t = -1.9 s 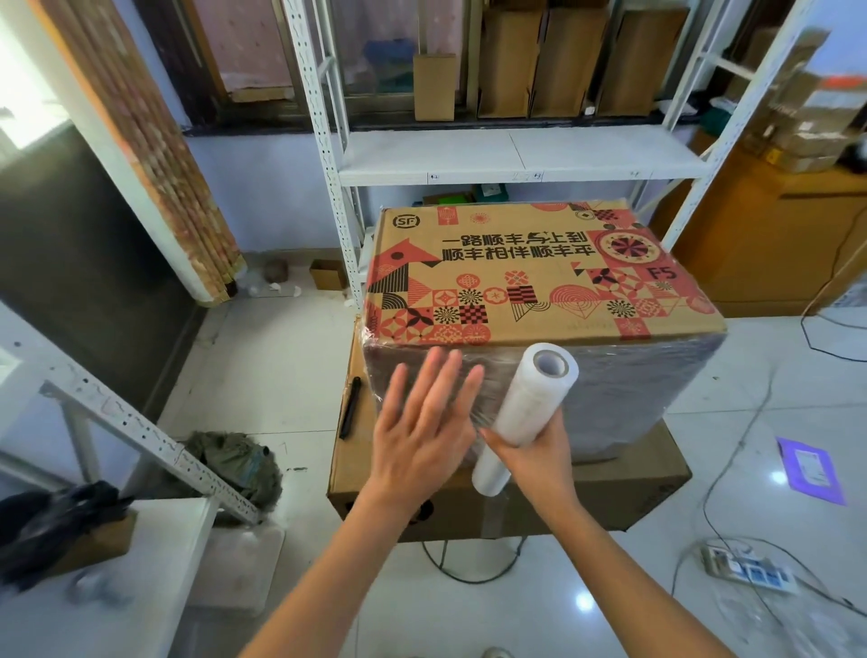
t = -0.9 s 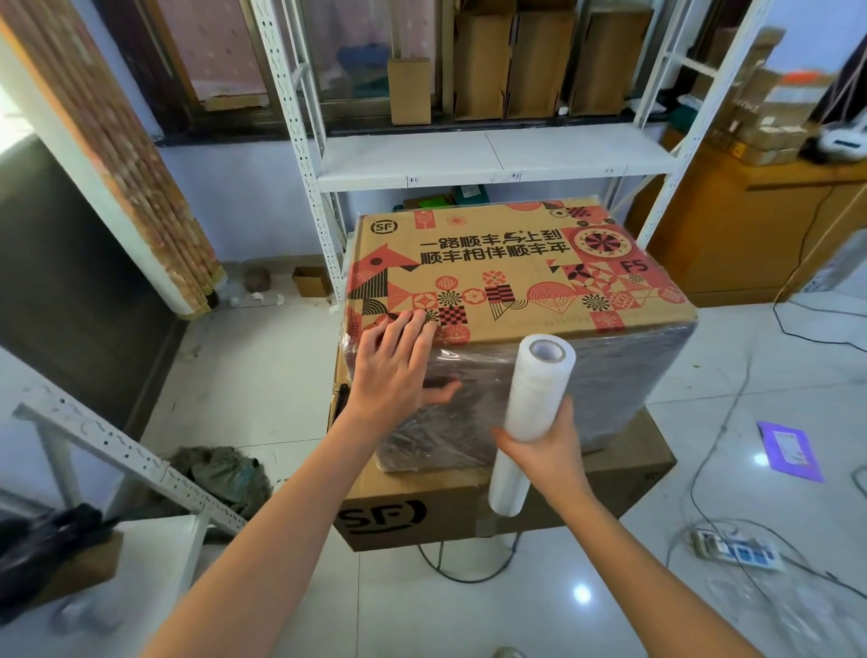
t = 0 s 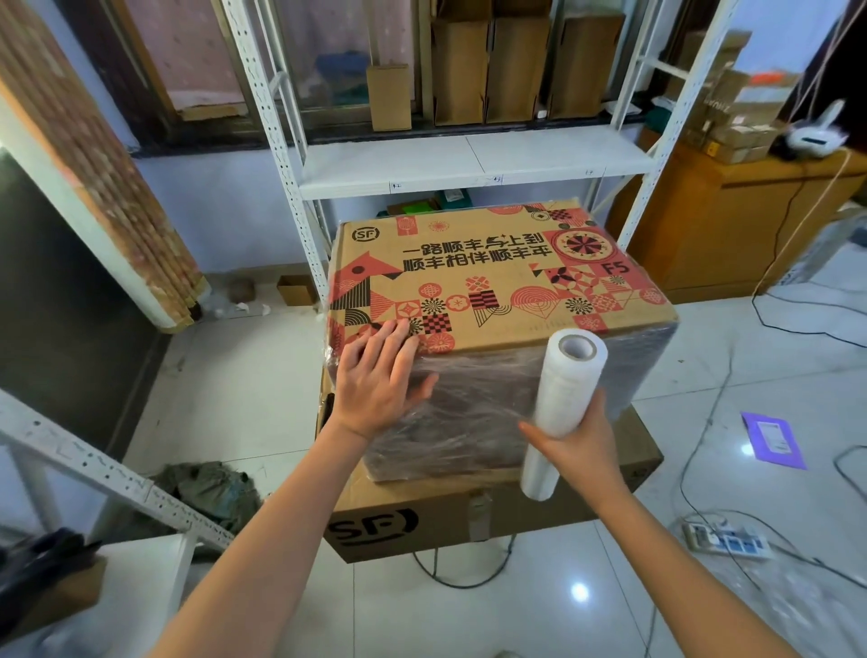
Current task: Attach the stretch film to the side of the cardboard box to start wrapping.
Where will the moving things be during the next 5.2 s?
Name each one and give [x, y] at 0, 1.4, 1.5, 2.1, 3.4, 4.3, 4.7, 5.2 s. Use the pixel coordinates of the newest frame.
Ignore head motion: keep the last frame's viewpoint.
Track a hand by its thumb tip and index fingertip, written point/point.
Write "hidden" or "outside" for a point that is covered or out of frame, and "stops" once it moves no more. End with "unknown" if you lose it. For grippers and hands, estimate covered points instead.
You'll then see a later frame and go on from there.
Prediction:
roll of clear stretch film: [559, 411] [561, 395] [561, 397] [605, 403] [622, 404] [638, 393] [636, 383] [640, 380]
left hand: [434, 360]/[405, 332] [412, 344]/[403, 326] [419, 341]/[403, 331] [420, 331]/[403, 330] [420, 338]/[404, 334] [426, 332]/[406, 331] [427, 333]/[411, 331] [385, 469]/[371, 472]
right hand: [517, 423]/[568, 381] [517, 401]/[572, 374] [515, 402]/[571, 377] [565, 416]/[615, 387] [580, 419]/[633, 377] [598, 410]/[645, 369] [592, 387]/[650, 368] [593, 386]/[654, 341]

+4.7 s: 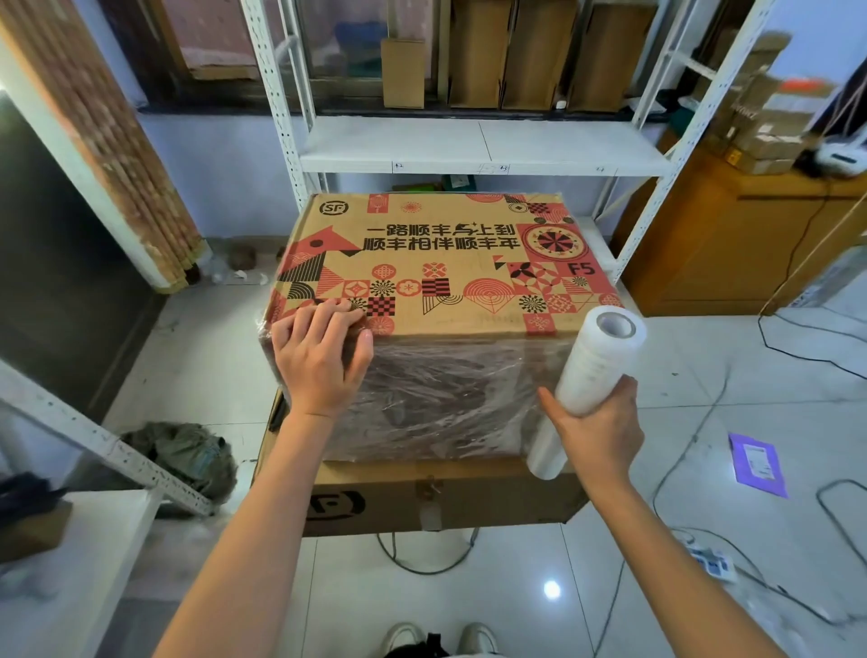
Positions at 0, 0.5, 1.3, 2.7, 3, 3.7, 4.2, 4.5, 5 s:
roll of clear stretch film: [584, 391] [587, 388] [592, 388] [593, 381] [586, 386] [582, 388] [572, 393] [572, 396] [616, 399]
left hand: [360, 316]/[350, 313] [318, 451]/[308, 452] [368, 359]/[334, 382] [436, 406]/[491, 407] [468, 398]/[526, 393] [477, 398]/[526, 380] [485, 391]/[536, 370] [488, 393]/[540, 371] [485, 402]/[542, 380]
right hand: [539, 390]/[602, 377] [540, 389]/[607, 349] [544, 395]/[606, 349] [544, 391]/[602, 347] [537, 398]/[597, 348] [545, 408]/[594, 347] [534, 412]/[588, 381] [536, 417]/[581, 372] [562, 408]/[630, 377]

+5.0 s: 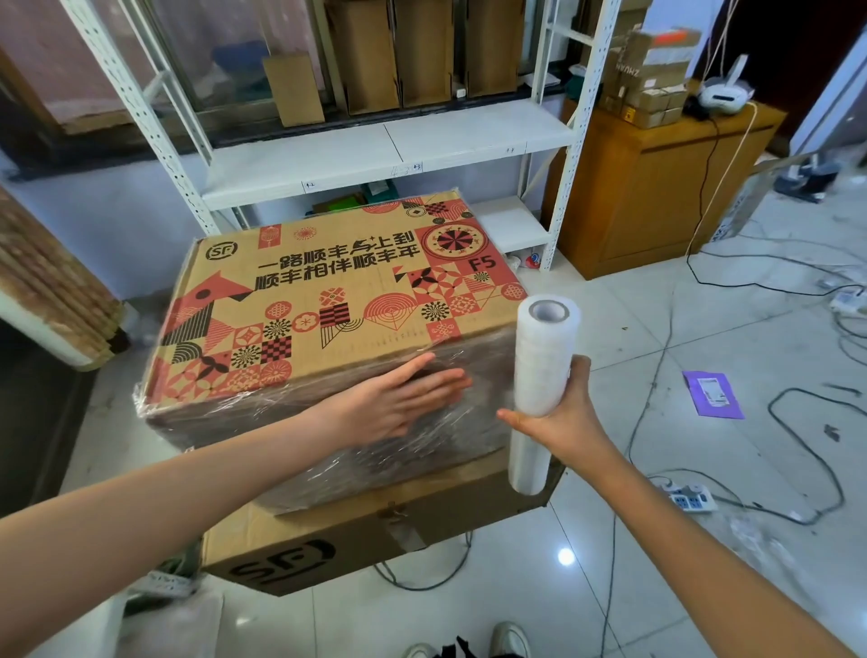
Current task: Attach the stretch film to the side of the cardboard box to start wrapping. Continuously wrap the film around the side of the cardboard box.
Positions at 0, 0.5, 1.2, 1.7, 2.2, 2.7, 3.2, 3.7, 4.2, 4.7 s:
roll of clear stretch film: [540, 391] [552, 374] [551, 364] [554, 362] [556, 362] [561, 338] [551, 339] [552, 339] [543, 348] [549, 350]
cardboard box with red and black patterns: [340, 341] [340, 341] [345, 342] [328, 347] [326, 348] stops
left hand: [418, 422]/[466, 388] [418, 412]/[464, 378] [449, 434]/[488, 426] [452, 455]/[499, 431] [478, 452]/[520, 417] [469, 415]/[513, 381] [484, 397]/[523, 356] [491, 378]/[523, 337] [531, 350]/[533, 317] [535, 333]/[520, 308]
right hand: [493, 411]/[549, 366] [529, 394]/[557, 345] [530, 396]/[559, 343] [537, 393]/[541, 340] [531, 392]/[536, 345] [533, 367]/[539, 311] [542, 373]/[535, 319] [542, 371]/[533, 325] [545, 382]/[519, 339] [549, 383]/[520, 335]

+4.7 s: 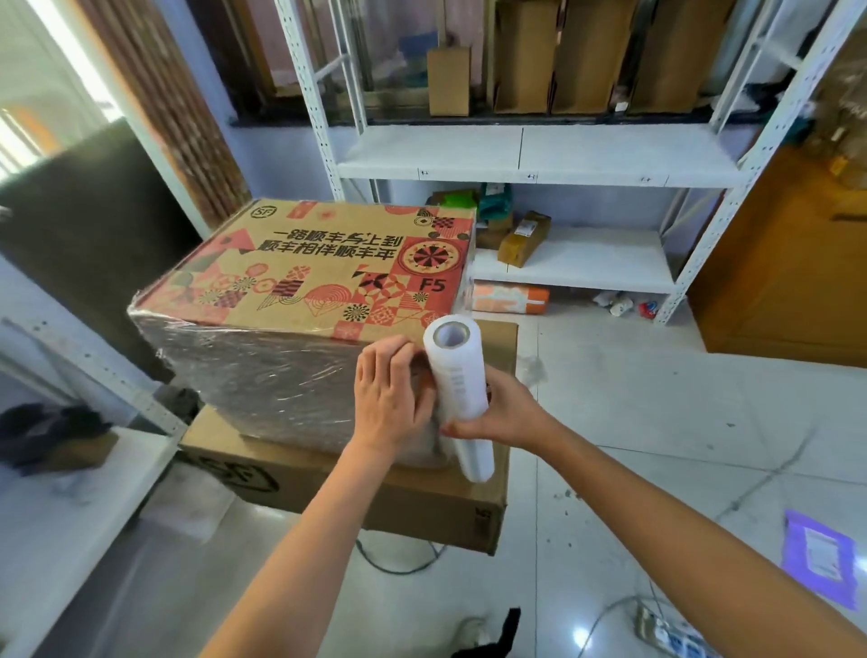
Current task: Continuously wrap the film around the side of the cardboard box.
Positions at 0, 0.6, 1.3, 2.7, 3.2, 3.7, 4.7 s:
roll of clear stretch film: [463, 395] [487, 365] [475, 339] [479, 330] [490, 305] [472, 300] [480, 302]
left hand: [426, 370]/[414, 341] [437, 354]/[425, 330] [444, 360]/[422, 335] [441, 349]/[424, 343] [444, 339]/[432, 336] [474, 382]/[481, 359] [429, 425]/[438, 378]
right hand: [439, 426]/[447, 370] [469, 390]/[483, 322] [456, 369]/[474, 309] [478, 362]/[467, 300] [485, 335]/[476, 282] [473, 332]/[466, 286] [488, 329]/[454, 280]

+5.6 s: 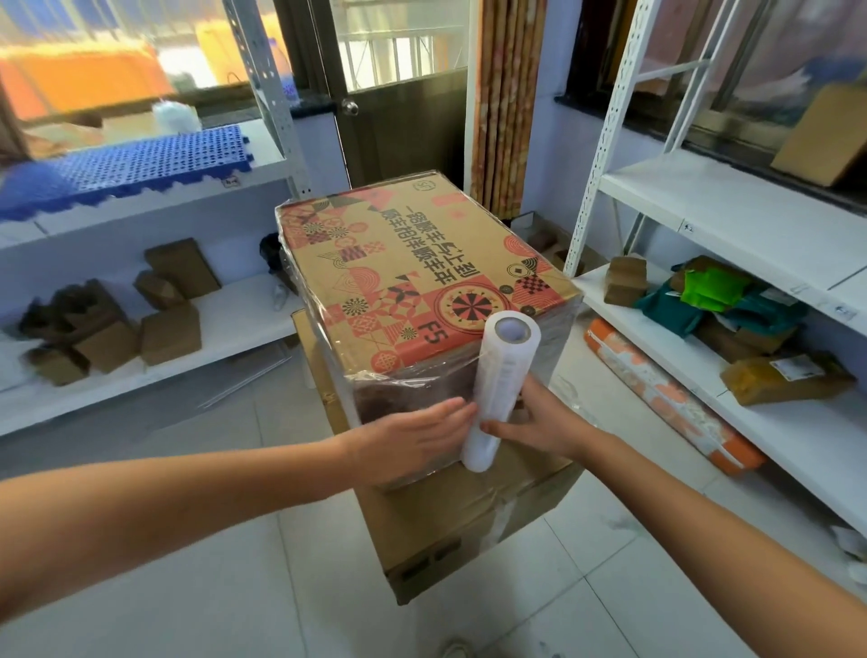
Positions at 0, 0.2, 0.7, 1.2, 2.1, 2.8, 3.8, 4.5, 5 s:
roll of clear stretch film: [496, 388] [494, 383] [487, 389] [488, 398] [533, 416] [568, 379] [567, 401] [581, 345] [581, 336]
left hand: [414, 423]/[465, 413] [411, 408]/[453, 378] [414, 397]/[456, 366] [396, 394]/[445, 377] [428, 399]/[456, 375] [403, 391]/[466, 358] [418, 388]/[413, 328] [420, 404]/[422, 339] [411, 402]/[430, 337]
right hand: [474, 418]/[486, 352] [472, 412]/[487, 345] [464, 415]/[487, 338] [462, 431]/[475, 371] [494, 431]/[522, 367] [536, 408]/[561, 352] [545, 429]/[559, 368] [563, 376]/[583, 329] [556, 368]/[583, 322]

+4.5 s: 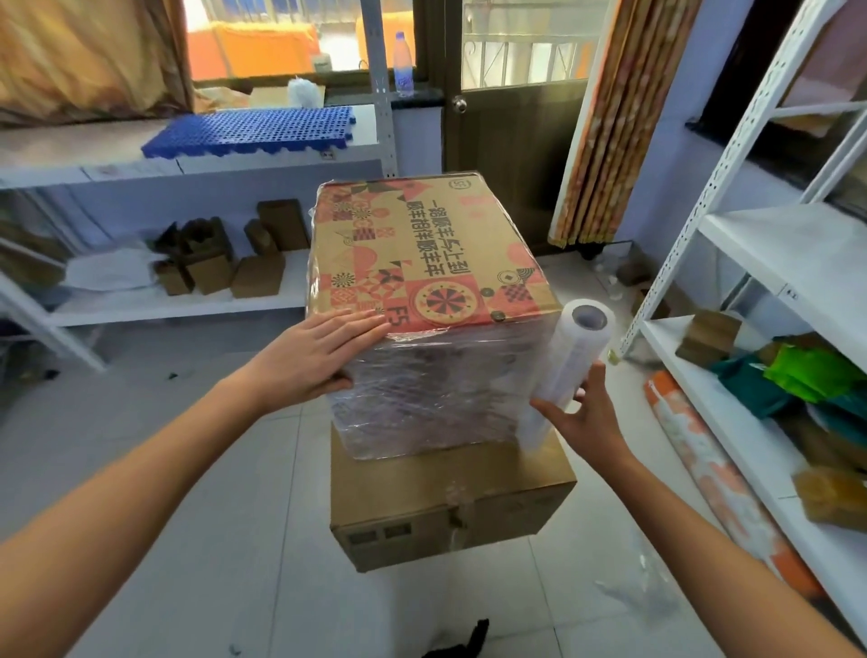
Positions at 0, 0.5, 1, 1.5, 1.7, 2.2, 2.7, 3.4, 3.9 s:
roll of clear stretch film: [559, 376] [563, 367] [567, 367] [575, 368] [566, 368] [568, 370] [566, 371] [586, 371] [584, 365]
left hand: [364, 377]/[384, 320] [362, 374]/[389, 319] [411, 412]/[440, 387] [386, 418]/[437, 409] [375, 428]/[422, 425] [371, 451]/[430, 439] [376, 453]/[430, 434] [385, 453]/[434, 442] [388, 464]/[436, 447]
right hand: [529, 400]/[568, 361] [527, 391]/[571, 353] [530, 388]/[572, 339] [537, 390]/[584, 341] [538, 402]/[569, 343] [548, 404]/[566, 354] [542, 403]/[571, 346] [552, 393]/[580, 353] [549, 384]/[582, 339]

